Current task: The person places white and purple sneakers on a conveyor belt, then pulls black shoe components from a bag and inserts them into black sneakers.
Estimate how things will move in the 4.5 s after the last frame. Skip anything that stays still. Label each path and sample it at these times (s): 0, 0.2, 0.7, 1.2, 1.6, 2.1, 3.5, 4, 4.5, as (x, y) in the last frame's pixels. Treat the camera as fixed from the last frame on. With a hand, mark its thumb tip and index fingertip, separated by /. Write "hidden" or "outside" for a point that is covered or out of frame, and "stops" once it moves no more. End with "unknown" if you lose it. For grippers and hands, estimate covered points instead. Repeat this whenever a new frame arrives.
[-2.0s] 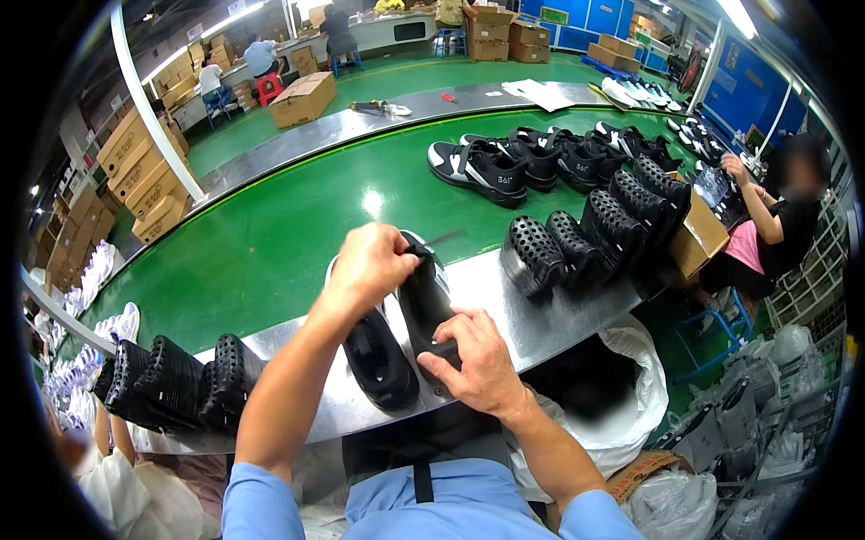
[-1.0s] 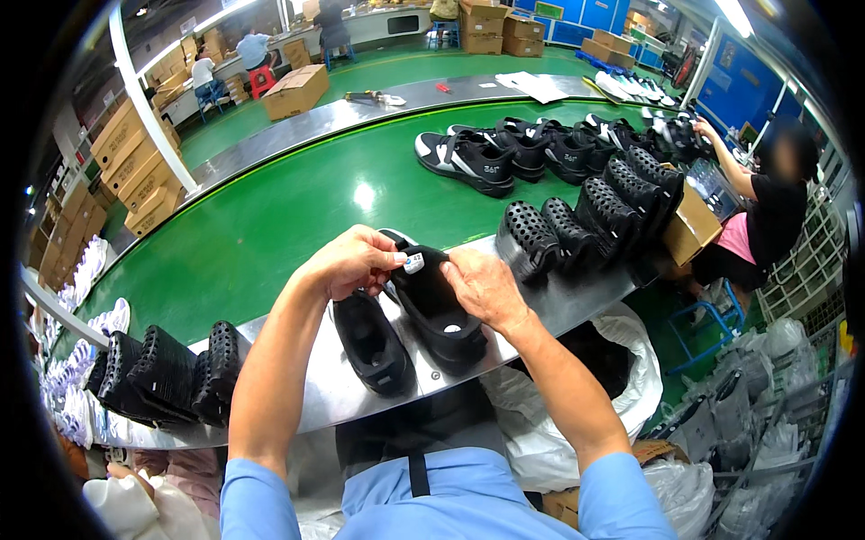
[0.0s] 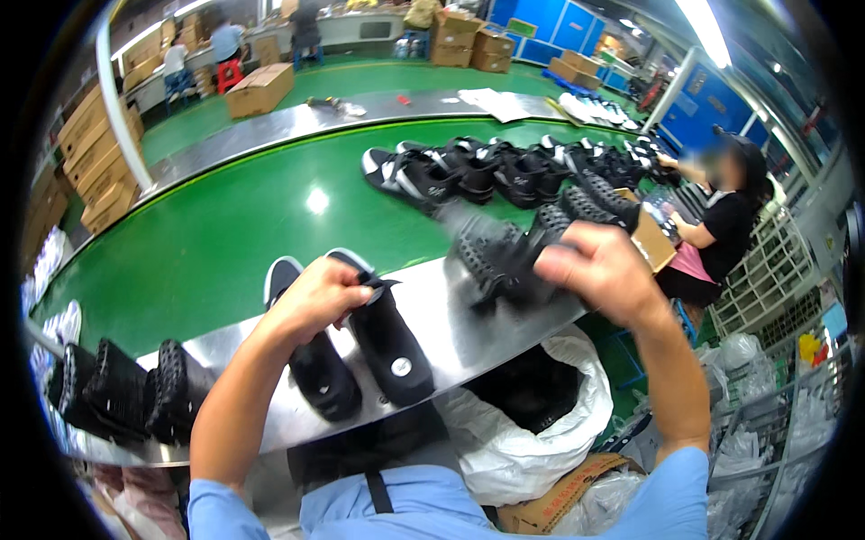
black and white sneaker: (385, 335) (396, 342) (411, 340) (411, 326) (383, 314) (391, 308) stops
black and white sneaker: (314, 354) (314, 354) (314, 354) (314, 354) (314, 354) (314, 354) (315, 332) (320, 348) (319, 356)
black perforated shoe insert: (503, 246) (446, 342) (415, 324) hidden hidden hidden hidden hidden hidden
black perforated shoe insert: hidden hidden hidden hidden hidden (56, 384) (384, 368) (318, 324) hidden
left hand: (371, 292)/(360, 307) (382, 291)/(371, 302) (406, 285)/(396, 288) (369, 318)/(343, 285) (294, 392)/(268, 356) unknown
right hand: (550, 260)/(562, 259) (471, 341)/(497, 348) (427, 333)/(453, 311) (419, 313)/(436, 296) (413, 306)/(428, 286) (392, 326)/(391, 312) (414, 380)/(441, 355) (337, 353)/(349, 328) (330, 323)/(345, 309)

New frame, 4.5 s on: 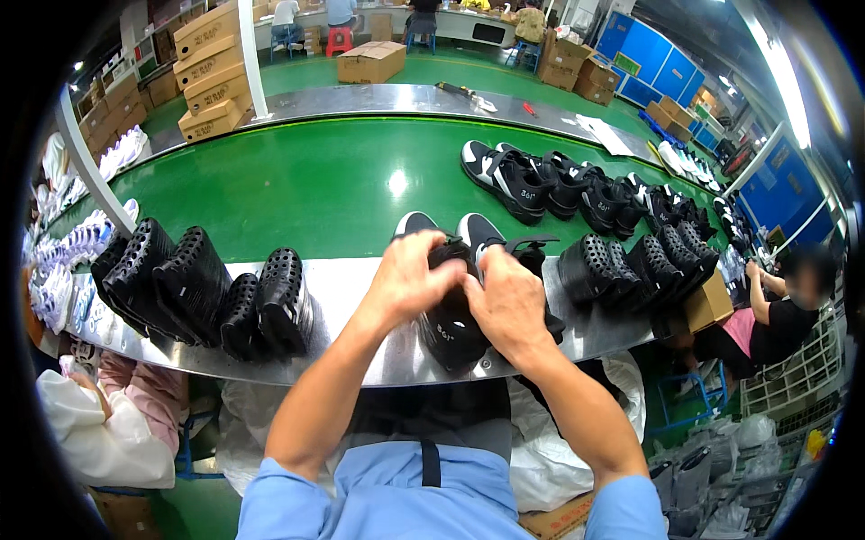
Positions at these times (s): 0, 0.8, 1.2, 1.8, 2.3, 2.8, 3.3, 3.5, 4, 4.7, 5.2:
black and white sneaker: (520, 273) (520, 273) (520, 273) (520, 273) (520, 273) (520, 273) (520, 273) (520, 273) (520, 273) (495, 293) (484, 292)
black and white sneaker: (446, 305) (425, 286) (427, 282) (427, 280) (412, 403) (398, 431) (395, 439) (386, 436) (371, 334) (398, 300) (398, 300)
left hand: (451, 270)/(444, 243) (433, 277)/(419, 272) (428, 305)/(412, 307) (403, 338)/(379, 292) (358, 416)/(380, 359) (351, 426)/(395, 383) (353, 435)/(389, 380) (331, 453)/(356, 404) (346, 382)/(343, 367) (484, 299)/(468, 286) (472, 288)/(466, 276)
right hand: (463, 278)/(481, 270) (430, 306)/(451, 307) (431, 312)/(452, 317) (428, 336)/(445, 336) (444, 420)/(438, 382) (422, 427)/(430, 426) (402, 424)/(417, 420) (437, 408)/(448, 399) (377, 359)/(374, 341) (495, 317)/(518, 315) (490, 308)/(501, 313)

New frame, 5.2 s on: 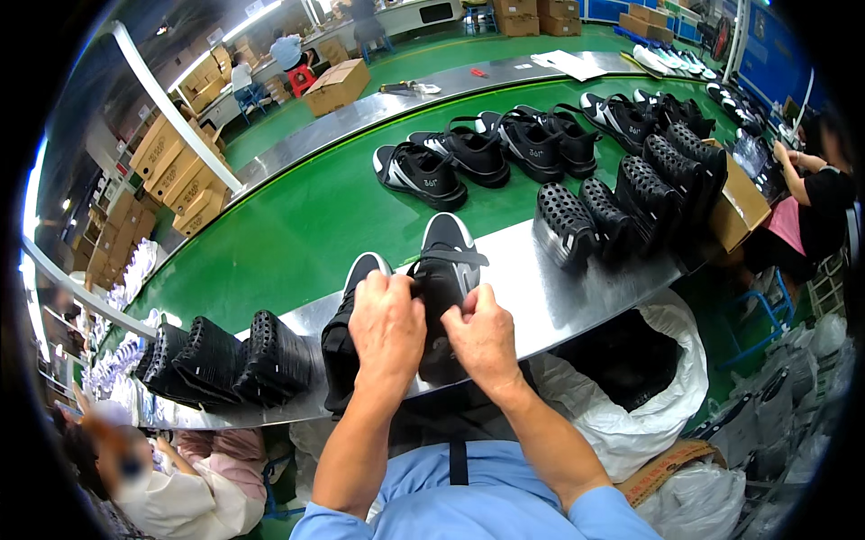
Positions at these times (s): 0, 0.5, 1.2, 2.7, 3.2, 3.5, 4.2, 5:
black and white sneaker: (446, 290) (445, 287) (437, 296) (427, 290) (430, 304) (420, 296) (415, 297) (281, 241)
black and white sneaker: (349, 331) (349, 331) (349, 331) (349, 331) (349, 331) (349, 331) (357, 314) (251, 254)
left hand: (417, 296)/(406, 286) (427, 311)/(407, 330) (417, 304)/(398, 322) (402, 289)/(392, 275) (393, 392)/(375, 364) (456, 380)/(450, 368) (425, 383)/(421, 337) (266, 265)/(258, 253)
right hand: (453, 307)/(468, 308) (425, 330)/(442, 328) (461, 287)/(461, 296) (434, 299)/(438, 280) (442, 303)/(434, 285) (434, 308)/(421, 302) (436, 310)/(433, 274) (494, 322)/(495, 312)

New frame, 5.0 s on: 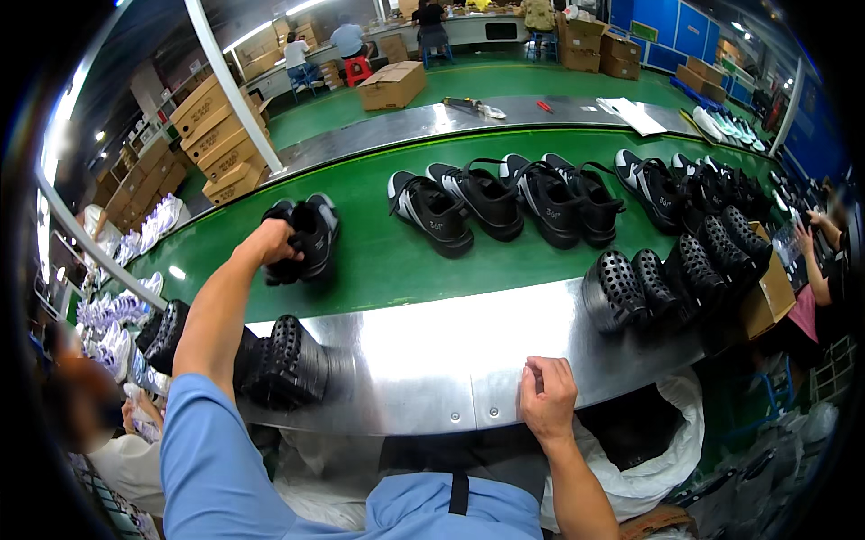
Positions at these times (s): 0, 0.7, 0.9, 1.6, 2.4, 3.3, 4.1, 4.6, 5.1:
black and white sneaker: (316, 239) (288, 253) stops
black and white sneaker: (281, 244) (252, 268) stops
black and white sneaker: (430, 212) (435, 217) (421, 212) (401, 314) (392, 342) stops
black and white sneaker: (477, 198) (475, 194) (474, 212) (477, 334) (474, 341) (496, 345) (499, 327) (500, 326) (491, 327)
black perforated shoe insert: hidden (741, 225) (741, 225) (738, 228) (523, 378) hidden hidden hidden hidden
left hand: (297, 262)/(290, 246) (508, 219)/(498, 201) (485, 214)/(461, 207) (452, 355)/(446, 297) (471, 303)/(464, 298) (506, 299)/(493, 295) (481, 285)/(470, 276) (484, 305)/(481, 268) (417, 370)/(389, 346)
right hand: (526, 374)/(529, 364) (530, 375)/(529, 371) (524, 374)/(523, 368) (744, 241)/(764, 238) (561, 367)/(570, 387) (510, 330)/(530, 324) (515, 336)/(522, 355) (513, 336)/(525, 348) (513, 325)/(531, 339)

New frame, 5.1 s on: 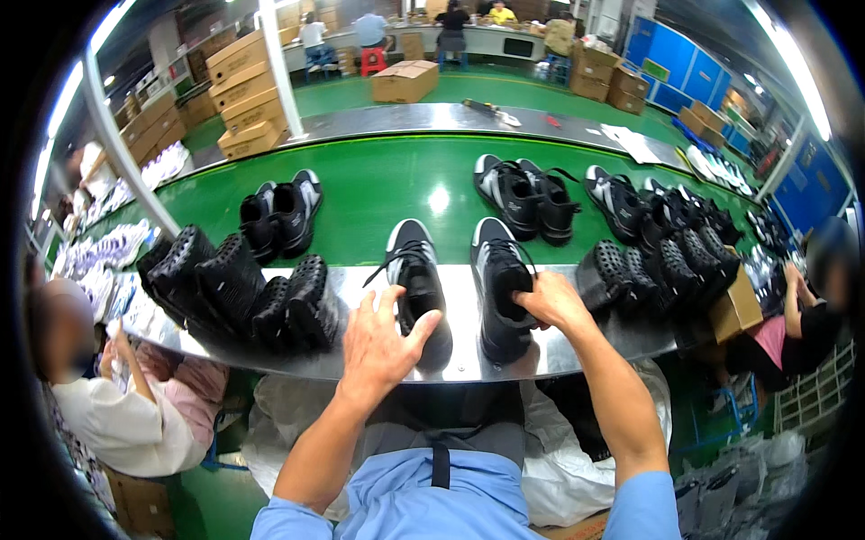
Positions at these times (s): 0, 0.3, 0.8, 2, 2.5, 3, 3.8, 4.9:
black and white sneaker: (418, 290) (418, 290) (418, 290) (418, 290) (436, 300) (440, 301) (434, 289) (425, 283)
black perforated shoe insert: hidden (145, 257) (157, 255) (468, 317) (475, 305) (446, 289) hidden hidden
left hand: (442, 313)/(416, 292) (431, 309)/(417, 287) (156, 260)/(142, 267) (436, 258)/(433, 243) (448, 260)/(439, 259) (446, 250)/(438, 257) (423, 282)/(420, 255) (429, 304)/(416, 305)
right hand: (519, 294)/(532, 309) (514, 293)/(531, 303) (514, 313)/(520, 313) (479, 348)/(513, 325) (491, 308)/(524, 298) (455, 299)/(465, 291) (449, 267)/(469, 262) (432, 313)/(440, 331)

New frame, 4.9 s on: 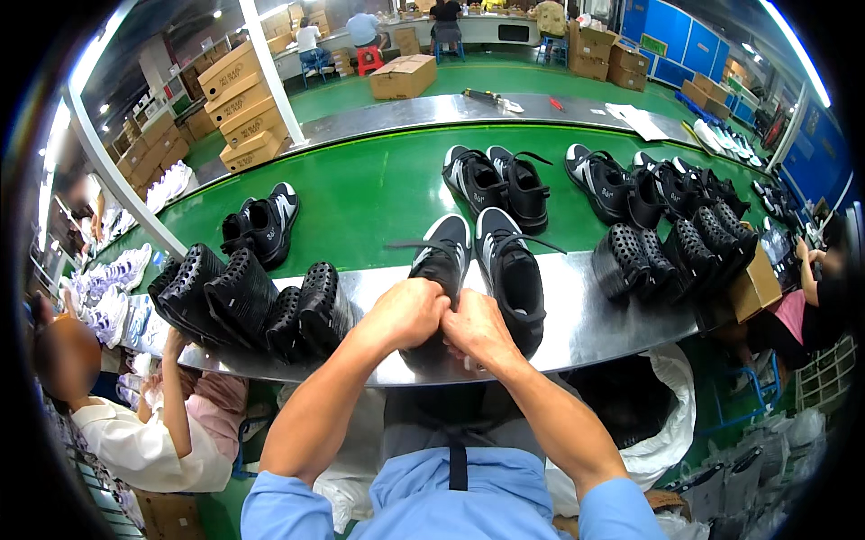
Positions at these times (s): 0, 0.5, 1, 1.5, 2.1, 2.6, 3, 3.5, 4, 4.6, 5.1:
black and white sneaker: (438, 281) (428, 298) (426, 292) (429, 275) (339, 207) (326, 217) stops
black and white sneaker: (512, 281) (512, 281) (512, 281) (481, 275) (396, 212) (381, 211) stops
black and white sneaker: (476, 181) (476, 181) (476, 181) (476, 181) (476, 181) (484, 185) (478, 252) (458, 281) stops
black and white sneaker: (522, 188) (522, 188) (522, 188) (522, 188) (522, 188) (538, 188) (565, 256) (558, 262) (535, 281) (518, 285) (525, 268)
black perforated shoe insert: hidden hidden hidden hidden hidden (737, 220) (737, 220) (735, 218) (581, 297) (518, 268) hidden
left hand: (444, 302)/(431, 304) (416, 302)/(416, 291) (427, 341)/(422, 314) (486, 330)/(472, 314) (404, 216)/(404, 199) (520, 206)/(498, 198) (502, 334)/(493, 303) (502, 274)/(499, 262) (525, 249)/(509, 256) (535, 242)/(522, 250) (505, 256)/(500, 233)
right hand: (448, 311)/(457, 328) (446, 322)/(459, 329) (484, 331)/(499, 329) (511, 289)/(510, 277) (531, 335)/(538, 325) (534, 332)/(537, 328) (724, 287)/(729, 285) (745, 236)/(762, 230) (598, 297)/(611, 312) (524, 282)/(545, 266) (534, 280)/(546, 282)

